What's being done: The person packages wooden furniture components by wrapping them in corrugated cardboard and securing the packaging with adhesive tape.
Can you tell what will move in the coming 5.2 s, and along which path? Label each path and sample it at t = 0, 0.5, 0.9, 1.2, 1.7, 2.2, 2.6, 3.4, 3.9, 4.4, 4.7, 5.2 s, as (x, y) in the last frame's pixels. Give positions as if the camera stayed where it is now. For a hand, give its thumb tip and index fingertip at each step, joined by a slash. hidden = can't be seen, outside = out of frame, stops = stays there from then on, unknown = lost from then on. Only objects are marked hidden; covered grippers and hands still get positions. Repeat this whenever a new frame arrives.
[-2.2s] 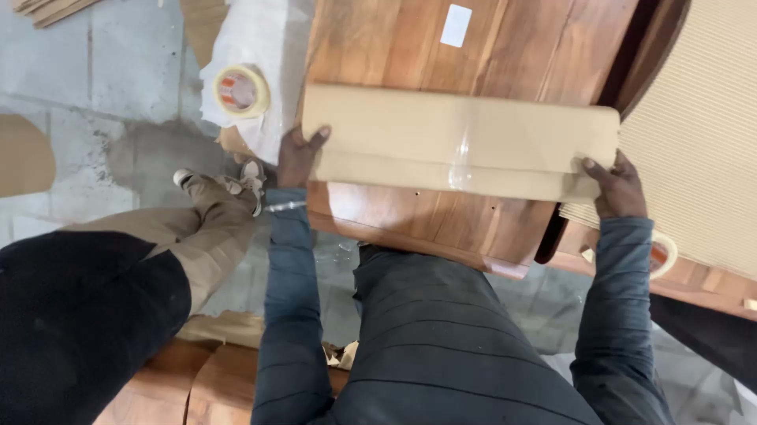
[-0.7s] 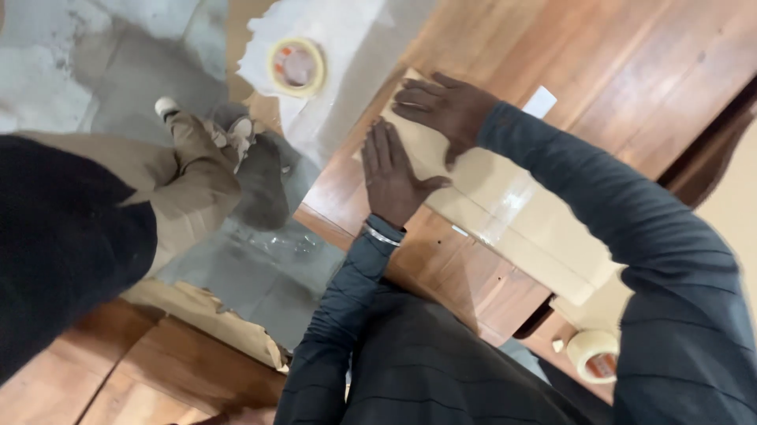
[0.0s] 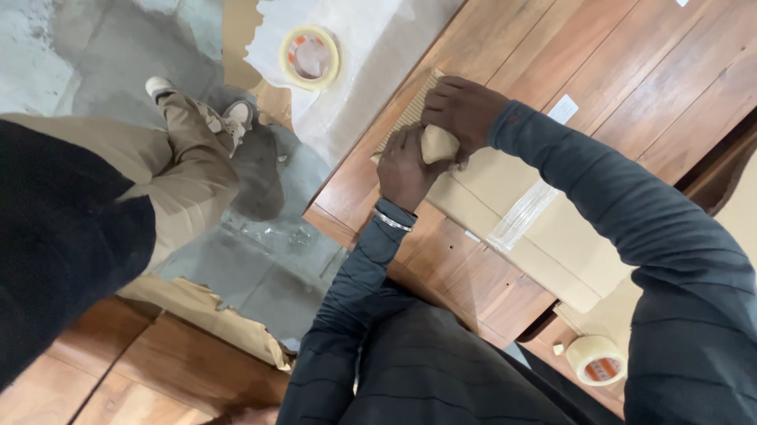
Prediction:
cardboard-wrapped package: (515, 203) (502, 208) (506, 203) (507, 210) (521, 217) (527, 218) (538, 218) (710, 270) outside outside outside outside
left hand: (454, 165)/(424, 129) (453, 160)/(420, 129) (450, 171)/(418, 142) (444, 177)/(392, 152) (452, 175)/(431, 128) (454, 168)/(439, 129) (459, 161)/(449, 127) (586, 220)/(570, 196) outside outside outside outside
right hand: (461, 161)/(424, 122) (420, 110)/(431, 106) (429, 112)/(438, 115) (430, 109)/(439, 113) (436, 125)/(436, 110) (565, 233)/(603, 223) (611, 274)/(608, 270) unknown

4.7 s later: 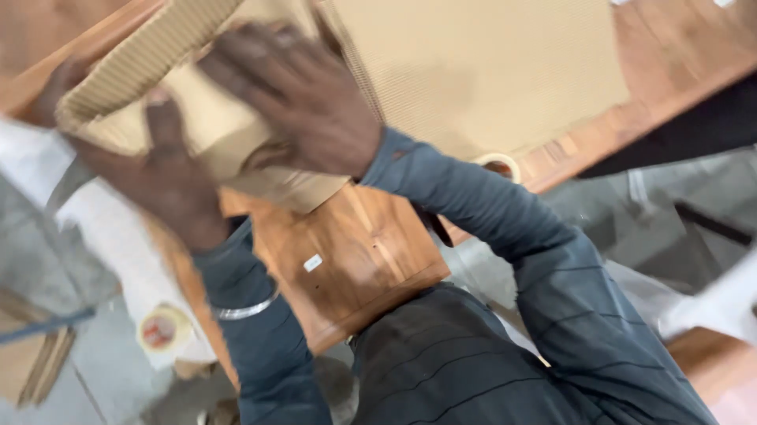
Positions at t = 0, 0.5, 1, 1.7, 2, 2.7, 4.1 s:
cardboard-wrapped package: (231, 112) (227, 121) (218, 118) (264, 124) (270, 131) (269, 123) (264, 125)
left hand: (160, 99)/(89, 79) (185, 115)/(115, 89) (157, 124)/(81, 122) (174, 130)/(128, 126) (184, 124)/(143, 106) (170, 135)/(114, 132) (173, 97)/(166, 130)
right hand: (257, 173)/(211, 49) (274, 186)/(216, 76) (277, 171)/(252, 53) (290, 164)/(257, 65) (299, 151)/(265, 65) (306, 26)/(326, 16) unknown

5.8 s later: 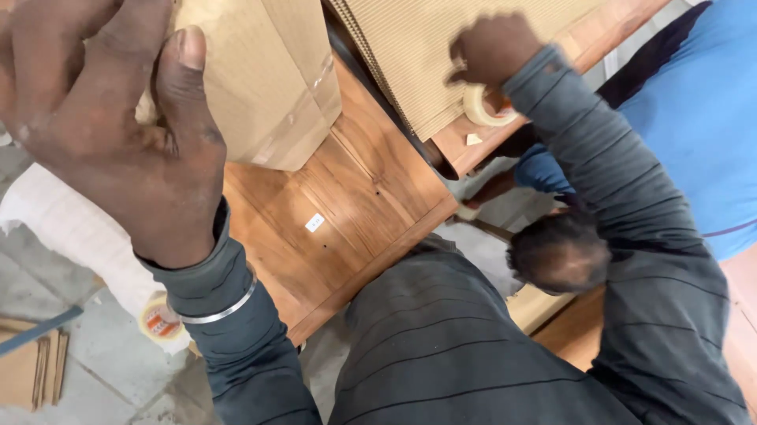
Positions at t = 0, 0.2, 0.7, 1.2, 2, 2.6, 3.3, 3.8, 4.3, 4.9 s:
cardboard-wrapped package: (254, 71) (259, 85) (259, 108) (222, 74) (206, 169) (206, 169) (194, 165) (10, 296) (138, 181) (340, 107)
roll of clear tape: (488, 104) (496, 93) (524, 66) outside outside outside (39, 27) (198, 25) (326, 159) (376, 182)
left hand: (183, 72)/(169, 1) (192, 65)/(171, 8) (219, 46)/(198, 18) (248, 82)/(225, 58) outside (228, 29)/(238, 43) (107, 74)/(209, 35) (169, 113)/(139, 90) (249, 40)/(181, 83) (211, 94)/(227, 51)
right hand: (461, 96)/(475, 72) (499, 138)/(496, 110) (525, 74)/(535, 50) outside (91, 97)/outside (241, 20)/outside outside (257, 36)/outside (340, 182)/(341, 140) (354, 166)/(351, 148)

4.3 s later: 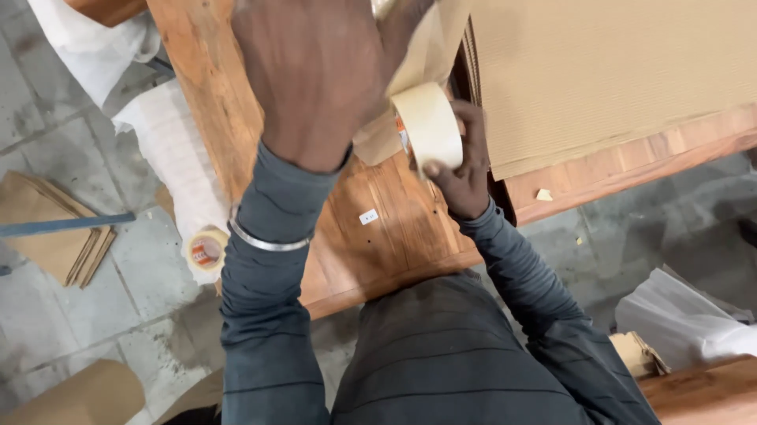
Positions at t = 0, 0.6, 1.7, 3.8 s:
cardboard-wrapped package: (408, 65) (424, 93) (387, 95) (399, 229)
roll of clear tape: (427, 130) (429, 175) hidden (427, 97)
left hand: outside/(350, 17) (364, 36)/(376, 4) (428, 66)/outside (325, 22)/outside
right hand: (432, 156)/(439, 118) (411, 154)/(413, 137) (403, 54)/(379, 30) (441, 132)/(441, 132)

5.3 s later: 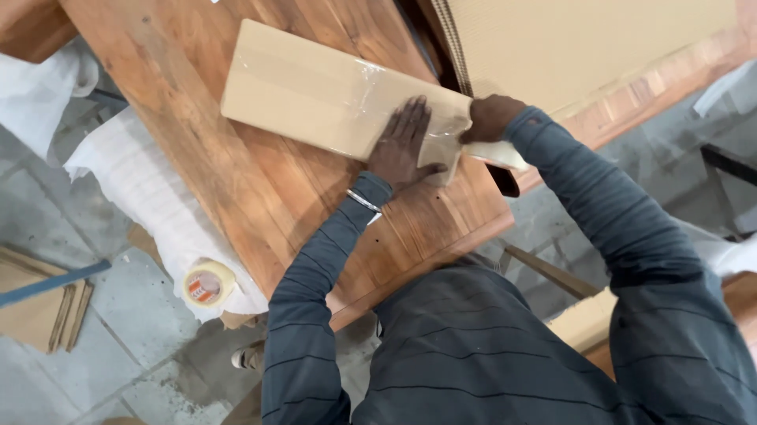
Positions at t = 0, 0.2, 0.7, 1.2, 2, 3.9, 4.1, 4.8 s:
cardboard-wrapped package: (345, 104) (351, 92) (356, 88) (347, 101) (336, 79) outside stops
roll of clear tape: (497, 153) (494, 151) (485, 141) (502, 129) (611, 146) outside outside outside
stack of corrugated cardboard sheets: (568, 35) (568, 35) (568, 35) (568, 35) (568, 35) outside outside outside
left hand: (447, 171)/(425, 108) (451, 140)/(440, 91) (464, 104)/(465, 112) (452, 115)/(451, 115) (441, 73)/(410, 42) outside outside outside
right hand: (456, 136)/(467, 115) (469, 137)/(472, 127) (461, 117)/(461, 114) (457, 127)/(455, 120) (607, 144)/(601, 139) outside outside outside

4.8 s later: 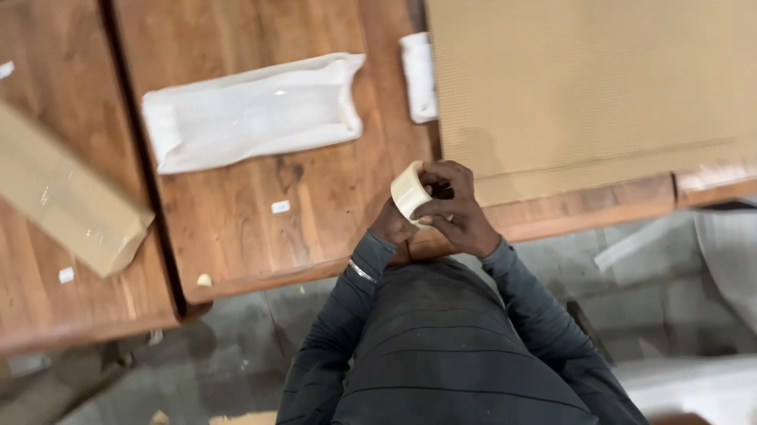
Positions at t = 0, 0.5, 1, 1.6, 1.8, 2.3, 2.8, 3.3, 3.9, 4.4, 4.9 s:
roll of clear tape: (413, 195) (363, 207) (303, 190) (302, 181) (299, 180) (231, 174) (211, 173) (304, 184) (310, 274) (294, 294) (296, 285)
single corrugated cardboard sheet: (597, 71) (597, 71) (597, 71) (587, 61) (588, 39) (419, 68) (388, 102) (325, 123) (319, 116) (347, 133) (345, 126)
white foam-wrapped component: (252, 114) (252, 114) (269, 100) (268, 103) (267, 99) (231, 75) (214, 80) (270, 112) (281, 114) (334, 123) (340, 123)
left hand: (422, 194)/(433, 176) (386, 175)/(382, 135) (341, 145)/(331, 119) (333, 141)/(332, 132) (331, 137)/(329, 129) (279, 109)/(269, 111) (269, 113)/(253, 107) (338, 149)/(340, 142) (355, 225)/(330, 191) (345, 263)/(329, 221) (349, 255)/(334, 215)
right hand: (421, 217)/(419, 213) (377, 204)/(400, 157) (465, 154)/(479, 123) (469, 134)/(480, 111) (512, 97)/(512, 92) (343, 204)/(342, 193) (367, 186)/(364, 146) (338, 214)/(338, 198) (333, 158)/(320, 146) (395, 160)/(377, 151) (397, 166)/(379, 154)

